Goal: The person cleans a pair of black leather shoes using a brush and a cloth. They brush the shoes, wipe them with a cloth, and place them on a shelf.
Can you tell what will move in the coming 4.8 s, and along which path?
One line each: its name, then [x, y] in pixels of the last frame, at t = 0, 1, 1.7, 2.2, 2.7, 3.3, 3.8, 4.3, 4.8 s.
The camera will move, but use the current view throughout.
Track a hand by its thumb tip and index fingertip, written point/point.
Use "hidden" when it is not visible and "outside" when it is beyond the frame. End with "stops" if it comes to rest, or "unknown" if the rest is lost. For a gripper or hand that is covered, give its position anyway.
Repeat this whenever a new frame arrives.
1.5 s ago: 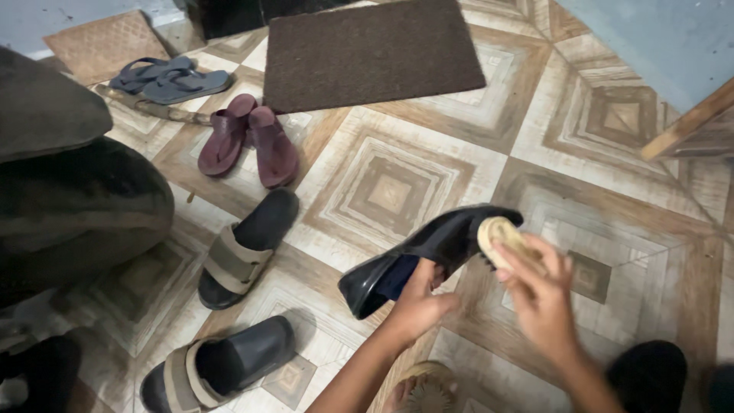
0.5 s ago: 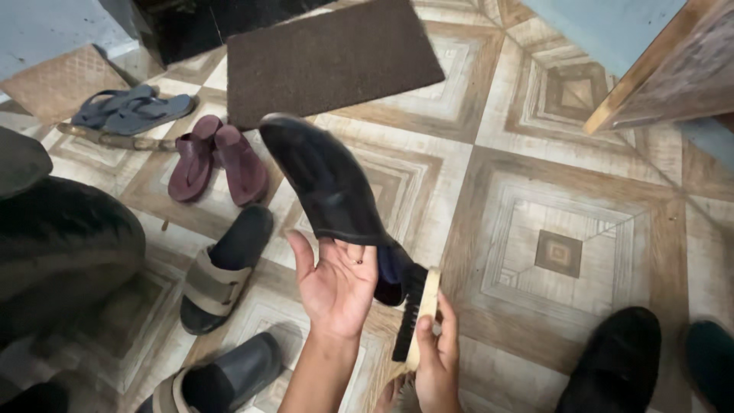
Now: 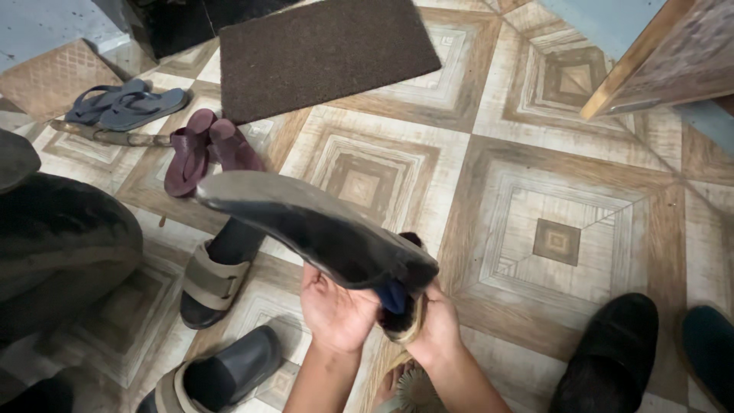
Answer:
black leather shoe: [321, 229] [373, 226] [383, 244] [384, 279] [376, 288] [382, 282] [381, 283] [378, 277] [369, 272]
cream-handled shoe brush: [407, 307] [444, 272] [438, 282] [494, 286] [494, 297] [494, 297] [494, 297] [494, 297] [489, 283]
left hand: [318, 249]/[332, 238] [295, 258]/[362, 239] [319, 265]/[387, 240] [349, 268]/[376, 275] [342, 301]/[333, 286] [354, 322]/[349, 326] [357, 314]/[358, 303] [393, 324]/[381, 322] [381, 297]/[375, 302]
right hand: [426, 273]/[405, 255] [439, 302]/[439, 276] [444, 310]/[423, 289] [482, 300]/[485, 276] [380, 360]/[370, 324] [387, 333]/[386, 317] [374, 353]/[378, 343] [437, 312]/[437, 301] [480, 305]/[506, 273]

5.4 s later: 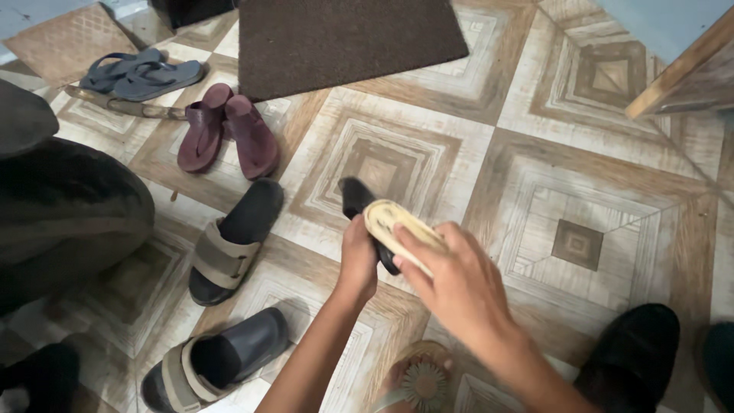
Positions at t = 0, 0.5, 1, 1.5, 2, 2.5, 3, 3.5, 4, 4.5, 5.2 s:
black leather shoe: [362, 206] [357, 191] [378, 213] [380, 206] [372, 203] [365, 195] [357, 184] [349, 180] [356, 184] [436, 218] [444, 248]
cream-handled shoe brush: [405, 235] [400, 231] [441, 262] [443, 245] [449, 235] [452, 234] [454, 244] [450, 238] [459, 246] [459, 190] [478, 221]
left hand: [364, 214]/[381, 218] [371, 212]/[387, 214] [346, 196]/[372, 192] [344, 188]/[371, 183] [341, 185]/[368, 181] [346, 185]/[370, 184] [370, 195]/[387, 191] [385, 201]/[399, 214] [402, 214]/[405, 229] [441, 245]/[436, 250] [442, 262]/[426, 268]
right hand: [401, 268]/[397, 233] [394, 259]/[395, 220] [430, 285]/[441, 252] [432, 270]/[437, 242] [437, 261]/[440, 227] [439, 260]/[440, 228] [440, 270]/[440, 237] [438, 267]/[437, 232] [447, 273]/[447, 237] [465, 225]/[447, 198] [489, 253]/[462, 219]

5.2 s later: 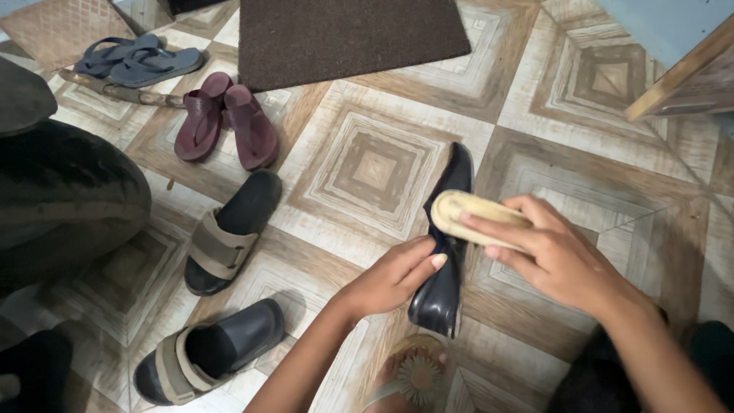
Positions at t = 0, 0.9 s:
black leather shoe: [445, 247] [430, 234]
cream-handled shoe brush: [482, 220] [466, 218]
left hand: [443, 261]/[425, 266] [418, 227]/[431, 227]
right hand: [489, 253]/[464, 218] [469, 250]/[444, 210]

